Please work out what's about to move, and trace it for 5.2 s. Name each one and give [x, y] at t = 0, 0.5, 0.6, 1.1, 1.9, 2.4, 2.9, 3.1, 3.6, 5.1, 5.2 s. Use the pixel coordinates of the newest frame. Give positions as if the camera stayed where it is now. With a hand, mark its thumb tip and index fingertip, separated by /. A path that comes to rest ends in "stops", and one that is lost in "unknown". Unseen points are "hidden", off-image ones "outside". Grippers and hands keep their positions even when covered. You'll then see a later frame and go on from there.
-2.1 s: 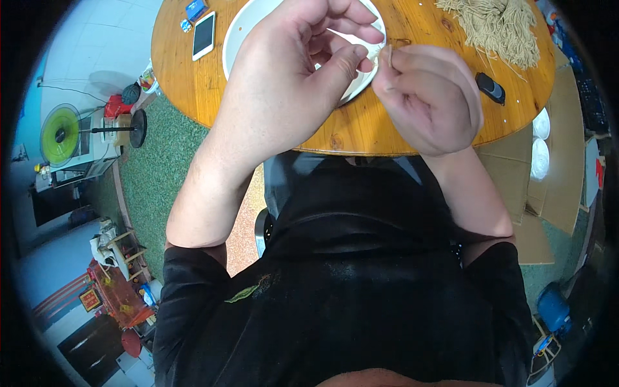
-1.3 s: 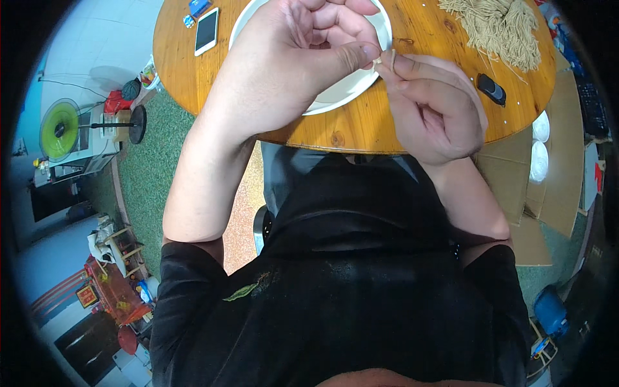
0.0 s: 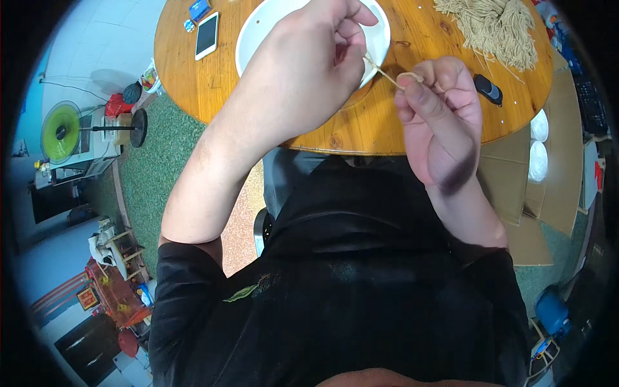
orange paper bucket with white inside: [313, 46] [338, 47] [346, 42] [346, 43] [335, 44] [324, 47] [289, 72] [292, 72] [289, 56] [326, 64] [324, 67]
piece of tan twine: [387, 76] [404, 91] [395, 112] [381, 121] [413, 119] [403, 71] [356, 97] [355, 38] [369, 35] [401, 64] [399, 61]
left hand: [370, 41]/[380, 22] [376, 113]/[365, 91] [372, 118]/[363, 91] [347, 121]/[362, 96] [353, 119]/[346, 103] [288, 106]/[284, 103] [226, 61]/[235, 39] [236, 93]/[215, 69] [349, 134]/[332, 102] [321, 76]/[327, 49] [310, 61]/[325, 44]
right hand: [419, 91]/[437, 81] [405, 108]/[441, 53] [381, 128]/[422, 66] [393, 122]/[391, 123] [492, 137]/[473, 139] [551, 71]/[524, 91] [493, 123]/[468, 149] [498, 82]/[490, 72] [437, 68]/[414, 43] [375, 103]/[384, 102] [364, 100]/[373, 98]

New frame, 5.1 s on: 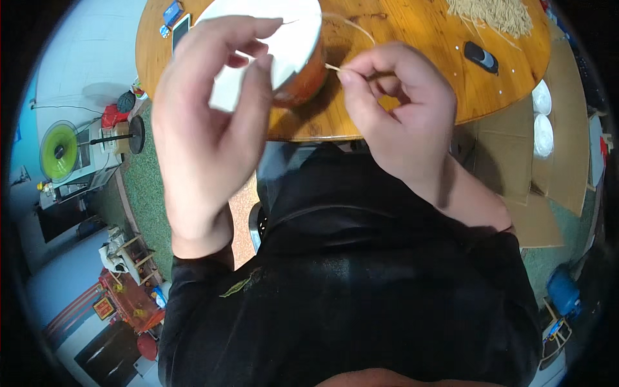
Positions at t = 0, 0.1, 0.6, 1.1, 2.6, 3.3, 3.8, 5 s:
orange paper bucket with white inside: [271, 48] [274, 51] [270, 50] [266, 52] [276, 61] [272, 61] [271, 59] [259, 53]
piece of tan twine: [366, 33] [364, 30] [363, 33] [358, 31] [366, 56] [363, 43] [359, 41] [314, 66]
left hand: [267, 62]/[268, 32] [257, 49]/[271, 28] [277, 53]/[289, 37] [291, 65]/[300, 55] [299, 117]/[320, 86] [290, 73]/[305, 52] [288, 81]/[298, 66] [292, 62]/[300, 67]
right hand: [341, 82]/[350, 79] [329, 80]/[340, 76] [329, 75]/[329, 69] [315, 76]/[326, 71] [340, 105]/[341, 103] [320, 89]/[330, 84] [317, 88]/[329, 81] [348, 77]/[359, 80]

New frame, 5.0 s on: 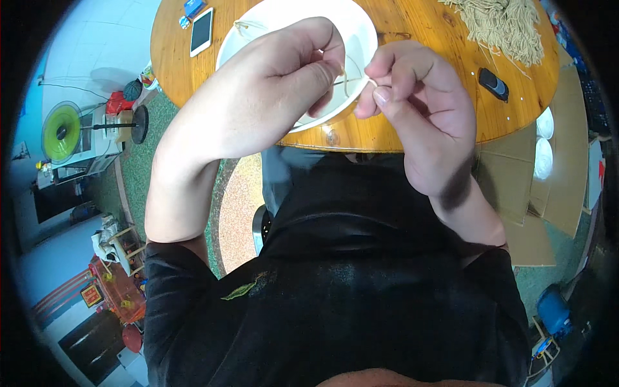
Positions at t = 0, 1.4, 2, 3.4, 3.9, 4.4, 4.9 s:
orange paper bucket with white inside: [298, 60] [319, 50] [319, 52] [329, 47] [314, 65] [319, 68] [331, 76]
piece of tan twine: [350, 81] [368, 79] [366, 93] [379, 64] [386, 85] [425, 55] [441, 75]
left hand: [328, 73]/[333, 79] [339, 79]/[340, 75] [345, 89]/[350, 92] [351, 55]/[373, 40] [407, 50]/[450, 39] [380, 98]/[387, 77] [399, 99]/[399, 90]
right hand: [381, 96]/[393, 102] [383, 95]/[399, 92] [381, 93]/[390, 96] [405, 61]/[388, 49] [394, 79]/[379, 78] [427, 81]/[403, 76] [428, 107]/[418, 90]

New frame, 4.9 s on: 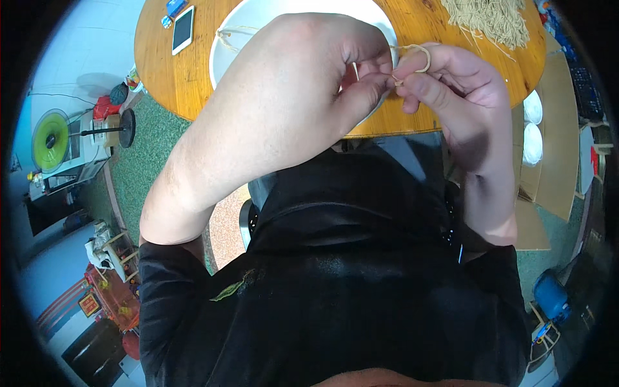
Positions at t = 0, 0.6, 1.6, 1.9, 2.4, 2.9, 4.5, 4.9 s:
orange paper bucket with white inside: [304, 60] [304, 62] [303, 63] [303, 58] [316, 59] [345, 26] hidden hidden
piece of tan twine: [416, 52] [400, 62] [394, 67] [406, 56] [400, 70] [361, 115] hidden hidden
left hand: [374, 78]/[373, 69] [380, 75]/[375, 66] [384, 81]/[393, 79] [351, 65]/[352, 68] [353, 110]/[348, 65] [344, 148]/[332, 102] [308, 75]/[291, 59] [309, 73]/[294, 58]
right hand: [404, 85]/[393, 68] [410, 76]/[407, 68] [387, 77]/[397, 68] [413, 75]/[429, 66] [411, 84]/[433, 90] [445, 124]/[447, 15] unknown

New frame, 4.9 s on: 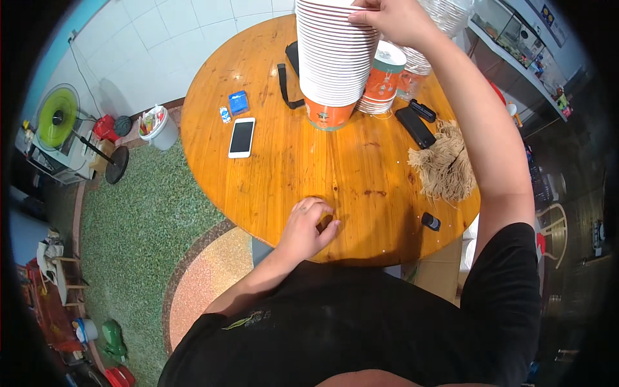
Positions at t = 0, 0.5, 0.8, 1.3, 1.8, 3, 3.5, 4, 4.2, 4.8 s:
orange paper bucket with white inside: hidden outside outside [355, 66] [364, 160] [335, 167] [334, 169] [334, 169] [334, 169] [395, 178]
piece of tan twine: hidden hidden hidden hidden hidden [419, 189] [407, 215] [412, 227] stops
left hand: [334, 222]/[329, 210] [335, 219]/[328, 209] [334, 217]/[327, 207] [334, 220]/[327, 211] [306, 213]/[302, 207] [346, 217]/[347, 201] [349, 247]/[351, 228] [348, 235]/[352, 230] [350, 237]/[352, 232] [374, 211]/[390, 201]
right hand: [355, 18]/[359, 14] [366, 6]/[362, 2] [369, 5]/outside outside [416, 167]/[415, 165] [430, 188]/[429, 182] [358, 239]/[361, 234] [354, 229]/[355, 225] [360, 233]/[360, 230] [381, 241]/[381, 241]

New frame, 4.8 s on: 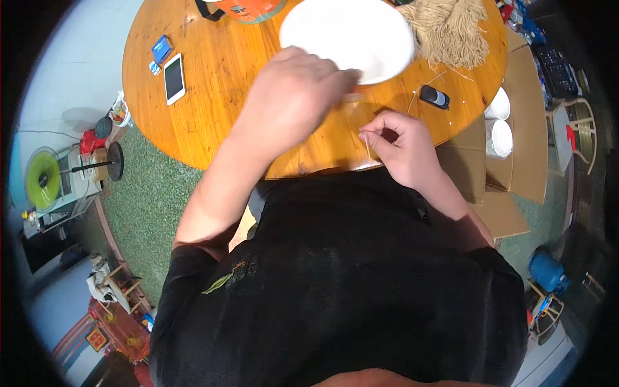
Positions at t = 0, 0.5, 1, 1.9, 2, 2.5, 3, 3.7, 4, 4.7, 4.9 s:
orange paper bucket with white inside: [348, 44] [280, 73] [280, 73] [280, 73] [280, 73] [280, 73] [280, 73] [374, 59] [313, 87] [307, 100] [309, 101]
piece of tan twine: [408, 108] [411, 105] [414, 105] [418, 118] [418, 119] [423, 119] [429, 119] [440, 90] [440, 132] [434, 123] [434, 122]
left hand: [335, 97]/[353, 78] [295, 137]/[283, 116] [351, 148]/[342, 126] [328, 146]/[330, 150] [327, 145]/[331, 149] [357, 153]/[353, 153] [390, 155]/[386, 155] [376, 96]/[378, 78] [297, 135]/[307, 79] [320, 156]/[333, 93] [327, 156]/[336, 94]
right hand: [365, 135]/[366, 134] [344, 123]/[345, 123] [345, 120]/[345, 116] [338, 150]/[336, 136] [340, 148]/[340, 140] [370, 148]/[371, 141] [398, 154]/[400, 147] [439, 99]/[437, 94] [371, 112]/[372, 107] [355, 112]/[356, 109] [355, 111]/[357, 109]

